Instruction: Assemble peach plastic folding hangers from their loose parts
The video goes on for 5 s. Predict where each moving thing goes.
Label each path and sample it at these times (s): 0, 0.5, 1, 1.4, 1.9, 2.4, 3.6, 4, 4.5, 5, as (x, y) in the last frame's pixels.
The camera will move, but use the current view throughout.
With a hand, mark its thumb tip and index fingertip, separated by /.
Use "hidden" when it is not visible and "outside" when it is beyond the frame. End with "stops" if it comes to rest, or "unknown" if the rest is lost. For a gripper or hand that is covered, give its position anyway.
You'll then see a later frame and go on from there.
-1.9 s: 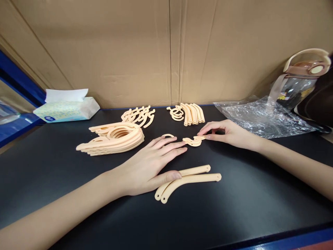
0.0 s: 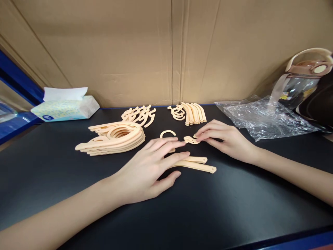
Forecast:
peach plastic hanger hook: (162, 135) (162, 135) (162, 135) (162, 135) (162, 135) (162, 135) (167, 138) (169, 140) (168, 138) (168, 138)
left hand: (178, 170)/(190, 156) (177, 166)/(181, 157) (176, 164)/(172, 163) (177, 163)/(176, 161) (180, 162)/(178, 158) (177, 161)/(185, 155) (156, 149)/(169, 133) (161, 149)/(169, 137) (163, 149)/(167, 135) (163, 148)/(166, 135)
right hand: (205, 138)/(196, 143) (205, 133)/(199, 135) (205, 134)/(198, 134) (203, 136)/(199, 136) (203, 143)/(198, 139) (204, 146)/(198, 140) (205, 131)/(203, 133) stops

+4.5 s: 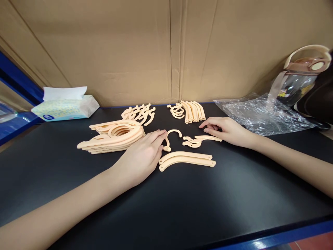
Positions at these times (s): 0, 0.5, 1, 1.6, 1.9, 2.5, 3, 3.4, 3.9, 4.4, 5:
peach plastic hanger hook: (168, 135) (167, 135) (167, 135) (171, 133) (173, 136) (174, 139) (174, 139) (175, 140) (175, 144) (180, 142) (202, 126)
curved peach hanger arm: (186, 160) (186, 160) (186, 160) (186, 160) (186, 160) (186, 160) (186, 160) (185, 167) stops
left hand: (162, 146)/(167, 133) (163, 146)/(166, 133) (163, 145)/(171, 129) (165, 147)/(168, 134) (160, 146)/(171, 138) (152, 147)/(172, 142) (155, 148)/(166, 145) (164, 151)/(167, 148) (163, 145)/(170, 143) (170, 153)/(176, 145) (185, 174)/(192, 160)
right hand: (205, 130)/(201, 130) (205, 129)/(201, 130) (205, 129)/(200, 130) (205, 129)/(201, 130) (205, 130)/(200, 130) (199, 161)/(189, 157) (197, 163)/(191, 159) (198, 161)/(192, 160) (198, 168)/(182, 148) (201, 177)/(183, 149) (204, 155)/(192, 136)

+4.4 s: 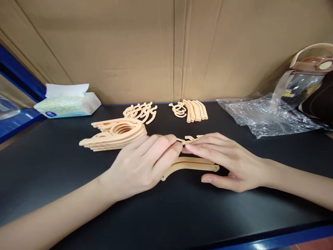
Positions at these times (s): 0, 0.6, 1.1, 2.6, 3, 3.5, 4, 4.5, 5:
peach plastic hanger hook: (182, 141) (205, 126) (211, 129) (206, 125) (210, 126) (210, 128) (208, 128) (204, 132) (205, 133)
curved peach hanger arm: (189, 166) (189, 166) (189, 166) (192, 163) (192, 168) (164, 200) (155, 141) (170, 146) (175, 150)
curved peach hanger arm: (187, 160) (187, 160) (187, 160) (194, 156) (198, 156) stops
left hand: (172, 152)/(178, 144) (187, 173)/(194, 159) (181, 168)/(180, 159) (177, 166)/(186, 157) (176, 165)/(176, 165) (172, 166)/(171, 171) (153, 152)/(156, 153) (161, 149)/(176, 142) (173, 151)/(165, 155)
right hand: (203, 177)/(186, 148) (206, 155)/(195, 135) (207, 135)/(208, 130) (201, 142)/(194, 130) (205, 138)/(201, 130) (206, 139)/(201, 134) (209, 134)/(200, 135) (204, 140)/(194, 134) (204, 138)/(193, 134)

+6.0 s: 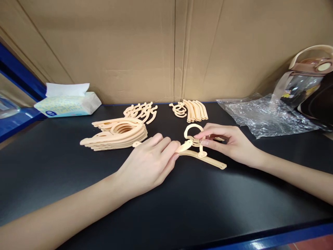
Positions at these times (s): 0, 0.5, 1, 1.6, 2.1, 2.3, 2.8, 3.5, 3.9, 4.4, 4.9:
peach plastic hanger hook: (200, 133) (203, 130) (203, 129) (206, 126) (204, 133) (202, 135) (203, 135) (200, 142) (204, 130) (204, 131) (201, 137)
curved peach hanger arm: (178, 149) (178, 150) (182, 156) (179, 157) (185, 164) (185, 165) (185, 165) (182, 157) (179, 155) (181, 157) (184, 162)
left hand: (177, 153)/(176, 151) (175, 154)/(178, 152) (179, 160)/(187, 155) (179, 160)/(183, 156) (183, 168)/(187, 160) (183, 167)/(185, 160) (183, 167)/(186, 160) (184, 162)/(185, 155) (179, 158)/(185, 151) (181, 160)/(186, 155) (180, 161)/(188, 159)
right hand: (200, 143)/(194, 140) (201, 143)/(193, 138) (201, 141)/(194, 135) (203, 140)/(198, 141) (205, 147)/(199, 144) (203, 151)/(197, 148) (203, 152)/(199, 150) (199, 158)/(195, 159) (201, 145)/(200, 145) (202, 144)/(201, 144) (200, 150)/(198, 151)

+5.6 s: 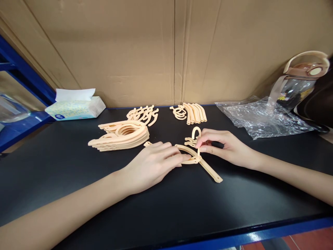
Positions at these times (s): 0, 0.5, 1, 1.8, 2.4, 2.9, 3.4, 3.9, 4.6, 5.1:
peach plastic hanger hook: (199, 138) (200, 138) (200, 136) (192, 124) (189, 127) (192, 133) (188, 130) (180, 135) (180, 133) (184, 137)
curved peach hanger arm: (184, 162) (184, 162) (185, 161) (172, 153) (170, 158) (172, 163) (176, 153) (157, 167) stops
curved peach hanger arm: (201, 162) (201, 162) (201, 162) (201, 162) (199, 155) (196, 154) (199, 156) (201, 161) (195, 156) (194, 160)
left hand: (181, 163)/(189, 158) (179, 163)/(189, 158) (182, 163)/(189, 156) (171, 158)/(182, 147) (174, 148)/(177, 154) (183, 156)/(184, 155) (185, 152)/(185, 158) (181, 150)/(183, 156) (181, 148)/(188, 152) (182, 150)/(190, 154)
right hand: (199, 150)/(197, 151) (199, 149)/(197, 150) (199, 148)/(197, 149) (200, 155)/(188, 143) (201, 156)/(194, 155) (202, 152)/(193, 155) (201, 153)/(192, 154) (201, 172)/(195, 161) (199, 157)/(197, 157) (196, 165)/(196, 159)

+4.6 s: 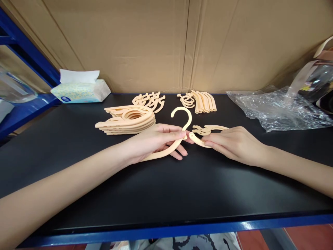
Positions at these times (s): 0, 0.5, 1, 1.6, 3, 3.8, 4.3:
peach plastic hanger hook: (189, 118) (193, 123) (193, 124) (195, 127) (196, 128) (200, 127) (202, 124)
curved peach hanger arm: (164, 153) (164, 155) (165, 155) (164, 156) (165, 156) (171, 158) (173, 156)
curved peach hanger arm: (203, 144) (202, 147) (201, 147) (200, 151) (200, 149) (200, 151) (203, 151)
left hand: (190, 134)/(196, 139) (190, 137)/(198, 141) (191, 137)/(199, 144) (191, 141)/(199, 146) (194, 142)/(199, 148) (197, 149)/(198, 155) (196, 142)/(202, 147)
right hand: (208, 144)/(205, 145) (204, 152)/(203, 147) stops

